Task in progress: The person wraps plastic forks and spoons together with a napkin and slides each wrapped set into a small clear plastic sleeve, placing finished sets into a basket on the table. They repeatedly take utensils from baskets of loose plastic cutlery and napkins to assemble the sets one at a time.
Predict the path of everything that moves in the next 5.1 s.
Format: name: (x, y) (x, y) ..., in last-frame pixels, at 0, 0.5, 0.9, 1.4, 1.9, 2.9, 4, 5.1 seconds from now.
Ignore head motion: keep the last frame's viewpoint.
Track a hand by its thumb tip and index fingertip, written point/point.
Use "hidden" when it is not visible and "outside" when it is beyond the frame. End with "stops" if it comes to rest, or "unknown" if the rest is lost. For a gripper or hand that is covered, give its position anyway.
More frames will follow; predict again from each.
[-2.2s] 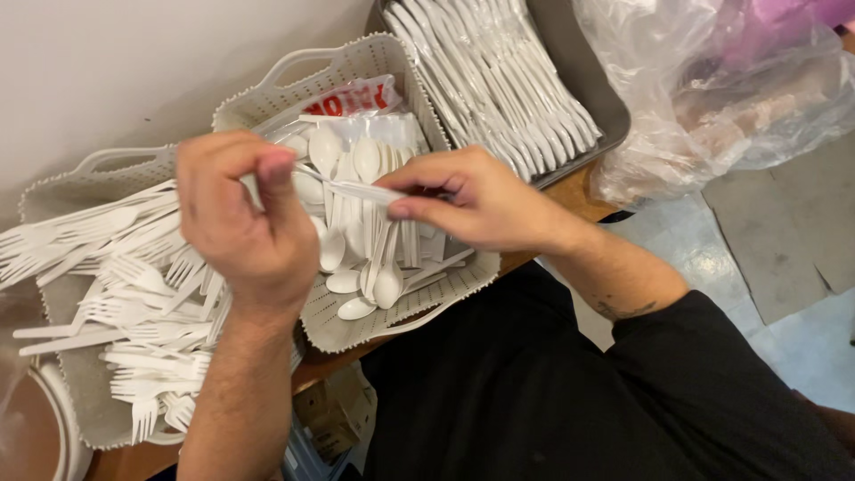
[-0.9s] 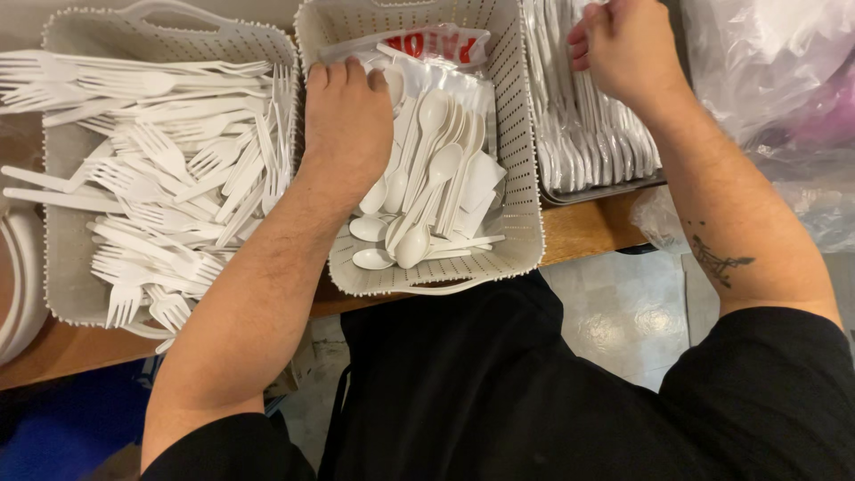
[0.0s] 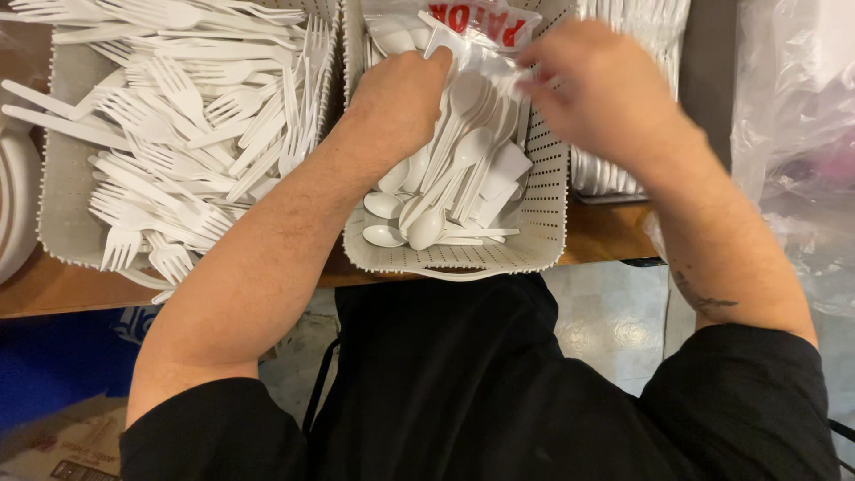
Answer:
white plastic fork and spoon pair: hidden hidden hidden (487, 107) (478, 69) outside hidden outside
clear packet with red lettering: (478, 32) (478, 32) (478, 32) (478, 32) (478, 32) hidden (505, 31) (473, 30)
left hand: (431, 111)/(431, 75) (292, 24)/(275, 0) (254, 28)/(246, 18) (244, 17)/(243, 21) unknown
right hand: (532, 88)/(532, 68) (503, 93)/(477, 85) (489, 99)/(474, 72) (502, 74)/(483, 73) outside outside/(462, 30) outside outside

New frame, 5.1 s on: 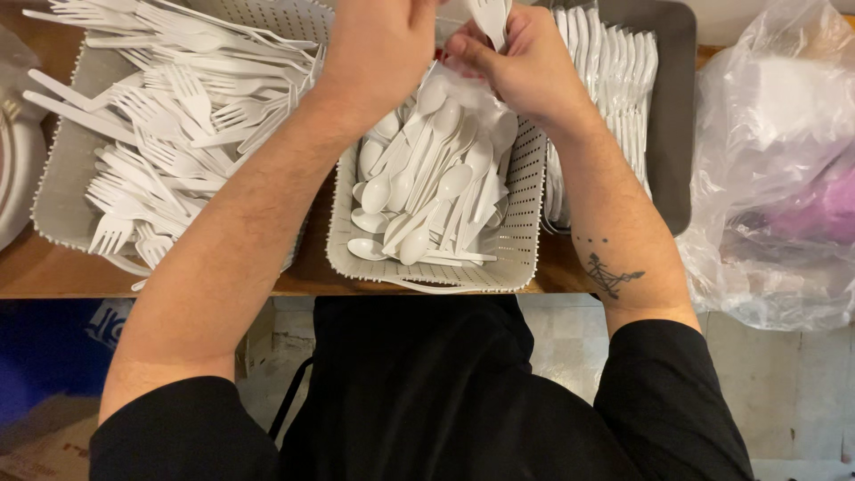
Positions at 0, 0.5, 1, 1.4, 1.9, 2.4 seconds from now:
white plastic fork and spoon pair: (492, 21) (506, 20) (459, 38) (457, 42) (458, 48) (459, 50)
small clear plastic sleeve: (452, 20) (421, 27) (419, 25) hidden hidden hidden
right hand: (447, 43)/(448, 42) (473, 56)/(472, 65) (464, 73)/(470, 68) (497, 77)/(491, 65) (481, 89)/(468, 82) (488, 93)/(467, 88)

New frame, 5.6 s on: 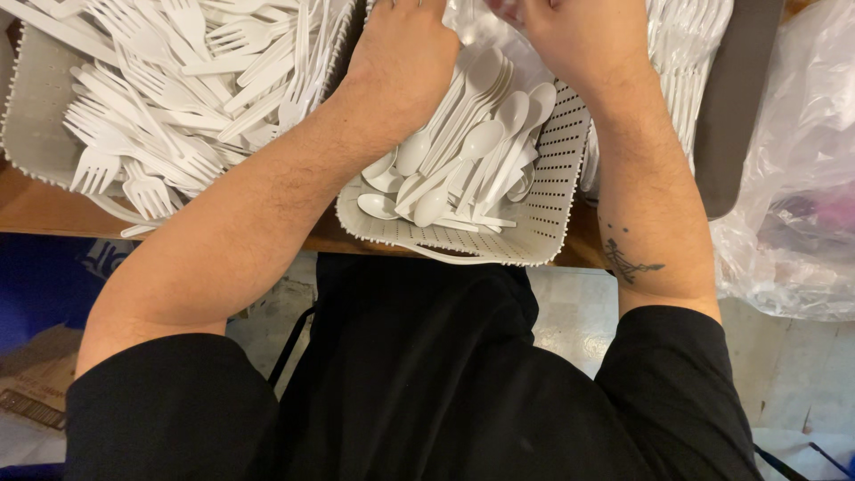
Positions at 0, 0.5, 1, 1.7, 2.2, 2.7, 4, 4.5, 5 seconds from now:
white paper napkin: hidden hidden hidden hidden (499, 27) (524, 28) (498, 42) (502, 51) (493, 6)
clear packet with red lettering: (492, 27) (487, 23) (507, 13) (502, 14) (547, 19) stops
left hand: (430, 68)/(431, 62) (421, 63)/(432, 32) (449, 82)/(449, 64) (465, 19)/(454, 16) (427, 90)/(434, 82) (460, 70)/(484, 38) (515, 42)/(518, 7) (504, 66)/(512, 31) outside

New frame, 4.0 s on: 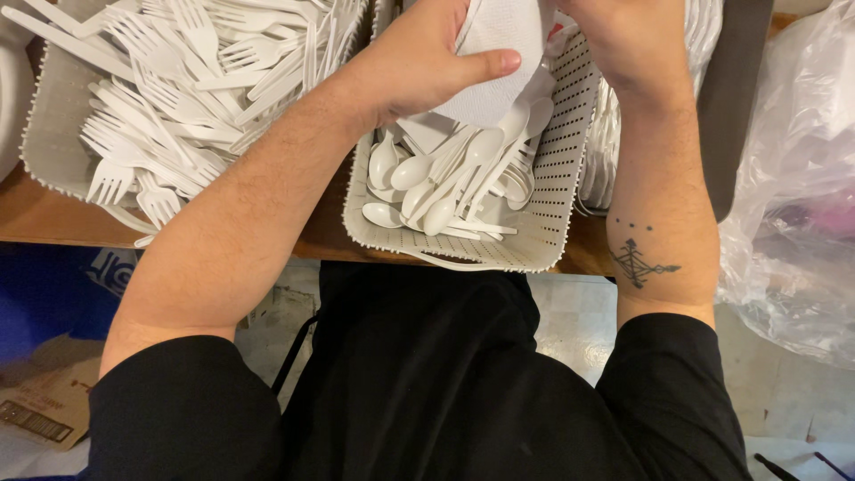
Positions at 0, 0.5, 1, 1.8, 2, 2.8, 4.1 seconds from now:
white paper napkin: (497, 60) (501, 69) (493, 26) (477, 9) (481, 15) (498, 14) (494, 2)
left hand: (514, 60)/(516, 27) (503, 83)/(510, 49) outside/(474, 2) outside outside outside outside/(478, 8)

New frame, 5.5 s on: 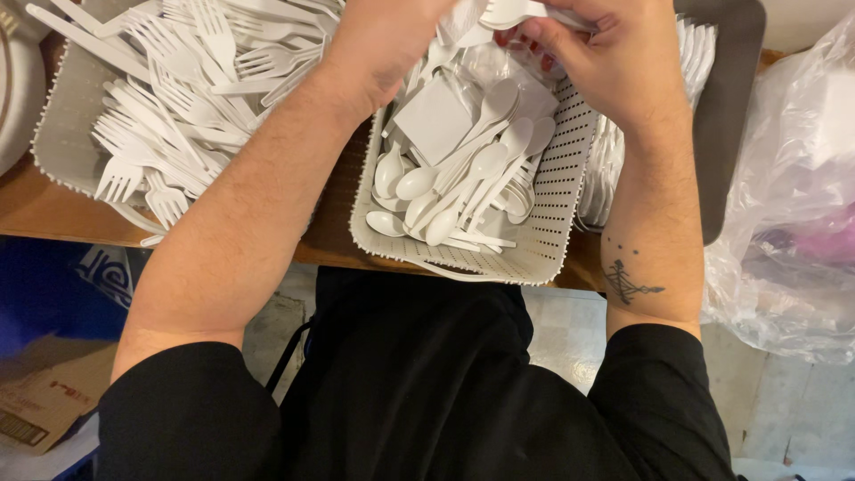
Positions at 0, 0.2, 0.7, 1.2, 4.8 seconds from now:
white plastic fork and spoon pair: (528, 11) (538, 18) (543, 26) (505, 25) (491, 10)
white paper napkin: (461, 21) (474, 21) (482, 32) (481, 38) (483, 8)
left hand: outside/(465, 1) outside (484, 23)/(476, 8) (483, 10)/(487, 4) outside/(458, 3)
right hand: (535, 28)/(534, 7) (532, 33)/(534, 8) (532, 49)/(544, 21) (501, 84)/(512, 37) (511, 18)/(501, 39)

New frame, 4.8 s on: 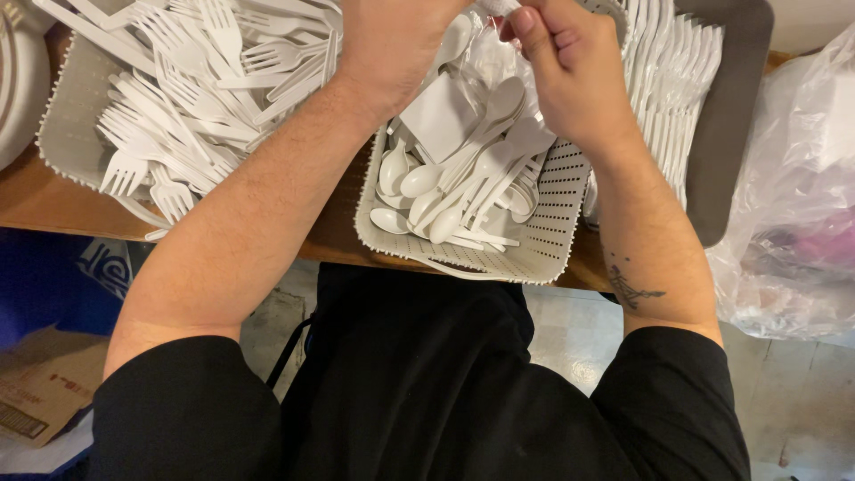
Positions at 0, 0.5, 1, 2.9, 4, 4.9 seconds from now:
white plastic fork and spoon pair: (500, 7) (490, 10) (490, 9) (591, 72) (571, 15) (497, 70)
white paper napkin: (492, 5) (469, 9) (484, 9) hidden outside (493, 63)
small clear plastic sleeve: hidden hidden hidden hidden outside (495, 8)
left hand: outside outside outside/(484, 3) (470, 21)/(466, 24) outside outside
right hand: (519, 15)/(509, 37) (505, 35)/(504, 4) (519, 17)/(509, 28) outside/(616, 17) (566, 4)/(545, 2) (496, 71)/(466, 71)

